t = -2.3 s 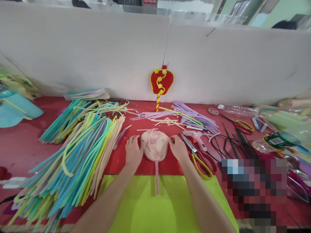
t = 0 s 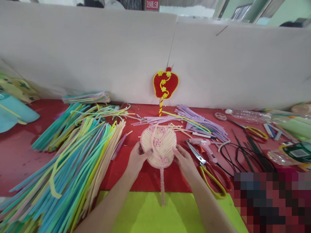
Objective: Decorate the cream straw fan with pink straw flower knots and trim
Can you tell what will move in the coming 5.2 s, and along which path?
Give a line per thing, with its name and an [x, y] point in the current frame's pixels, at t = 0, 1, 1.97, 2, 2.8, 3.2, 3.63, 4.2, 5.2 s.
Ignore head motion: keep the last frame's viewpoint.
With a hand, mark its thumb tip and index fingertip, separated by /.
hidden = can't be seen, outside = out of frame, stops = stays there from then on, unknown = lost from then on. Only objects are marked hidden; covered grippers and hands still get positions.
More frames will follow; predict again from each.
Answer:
cream round fan with pink flowers and handle: [159, 147] [158, 145] [158, 144] [158, 145] [159, 145] [160, 151] [159, 157] stops
pink pipe cleaner trim strand: [154, 148] [153, 150] [156, 156] [156, 156] [157, 154] [160, 169] [165, 173] [171, 158] [176, 149]
left hand: [153, 150]/[148, 143] [152, 149]/[144, 140] [151, 151]/[149, 149] [150, 151]/[149, 149] [150, 147]/[144, 138] [152, 153]/[147, 143] [148, 150]/[150, 148] [152, 158]/[152, 158] [153, 154]/[153, 154]
right hand: [173, 148]/[169, 145] [160, 158]/[160, 151] [159, 159]/[161, 150] [159, 158]/[161, 150] [174, 149]/[175, 145] [160, 159]/[160, 160] [167, 157]/[162, 157] [164, 154]/[163, 152] [171, 150]/[170, 150]

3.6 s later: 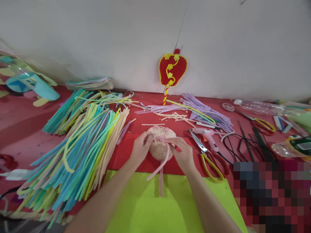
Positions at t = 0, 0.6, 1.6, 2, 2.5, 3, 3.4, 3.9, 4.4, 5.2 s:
pink pipe cleaner trim strand: [167, 157] [173, 145] [178, 137] [178, 135] [176, 135] [178, 137] [180, 138] [174, 154] [170, 155] [173, 154]
left hand: [151, 137]/[153, 135] [154, 144]/[154, 144] [156, 140]/[156, 141] [154, 140]/[155, 138] [160, 145]/[161, 141] [155, 139]/[153, 134] [153, 138]/[153, 135] [148, 145]/[152, 139] [152, 143]/[154, 139] [155, 147]/[156, 142]
right hand: [169, 144]/[164, 143] [167, 141]/[166, 139] [174, 138]/[172, 138] [177, 136]/[175, 135] [174, 138]/[172, 137] [179, 135]/[176, 135] [179, 140]/[177, 139] [174, 156]/[172, 155] [170, 157]/[167, 157] [175, 152]/[174, 152]

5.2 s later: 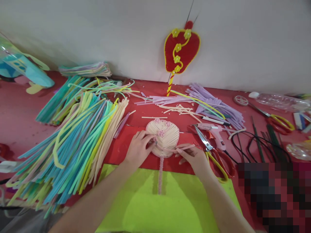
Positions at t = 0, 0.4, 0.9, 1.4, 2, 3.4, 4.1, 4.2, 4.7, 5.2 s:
pink pipe cleaner trim strand: [174, 151] [175, 150] [175, 143] [175, 141] [176, 143] [167, 156] [174, 152] [173, 152] [170, 155] [170, 156]
left hand: [154, 142]/[156, 138] [154, 143]/[156, 140] [155, 145]/[156, 140] [155, 146]/[156, 140] [156, 145]/[155, 140] [152, 140]/[155, 134] [151, 141]/[153, 138] [152, 141]/[152, 139] [152, 140]/[151, 139] [155, 140]/[153, 143]
right hand: [177, 150]/[176, 149] [176, 149]/[175, 151] [174, 144]/[175, 137] [174, 144]/[174, 136] [178, 147]/[175, 144] [170, 159]/[168, 161] [175, 154]/[173, 155] [174, 155]/[173, 155] [171, 158]/[170, 157] [171, 158]/[171, 158]

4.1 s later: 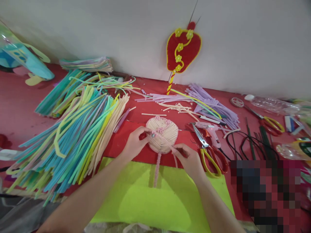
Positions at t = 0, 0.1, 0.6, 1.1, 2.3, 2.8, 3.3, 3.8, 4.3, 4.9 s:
pink pipe cleaner trim strand: [172, 148] [171, 148] [168, 150] [168, 151] hidden [176, 133] [186, 130] [173, 140] [171, 143] [165, 150]
left hand: [151, 136]/[152, 133] [151, 136]/[151, 134] [151, 135]/[150, 135] [154, 135]/[152, 139] [168, 190]/[185, 187] unknown
right hand: [172, 149]/[171, 151] [172, 150]/[171, 150] [169, 152]/[168, 152] [169, 152]/[168, 153] [174, 145]/[173, 142] [177, 135]/[176, 138] [181, 139]/[179, 139] [173, 140]/[173, 140] [170, 145]/[169, 145] [165, 151]/[165, 154]

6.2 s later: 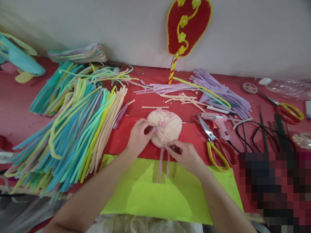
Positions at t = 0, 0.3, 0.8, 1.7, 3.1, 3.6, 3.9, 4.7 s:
pink pipe cleaner trim strand: [167, 148] [167, 148] [169, 147] [172, 140] [163, 147] [164, 147] [164, 148] [165, 151]
right hand: [167, 149]/[166, 150] [167, 149]/[166, 150] [168, 149]/[170, 153] [178, 144]/[172, 142] [167, 150]/[163, 148] [166, 151]/[159, 143] [167, 151]/[159, 147] [169, 148]/[161, 148]

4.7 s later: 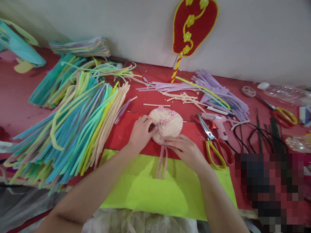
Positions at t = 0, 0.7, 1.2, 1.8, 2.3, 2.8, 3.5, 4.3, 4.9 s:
right hand: [170, 145]/[162, 145] [170, 146]/[163, 147] [167, 148]/[163, 145] [165, 149]/[164, 149] [161, 154]/[164, 154] [164, 158]/[164, 156] [165, 159]/[162, 156] stops

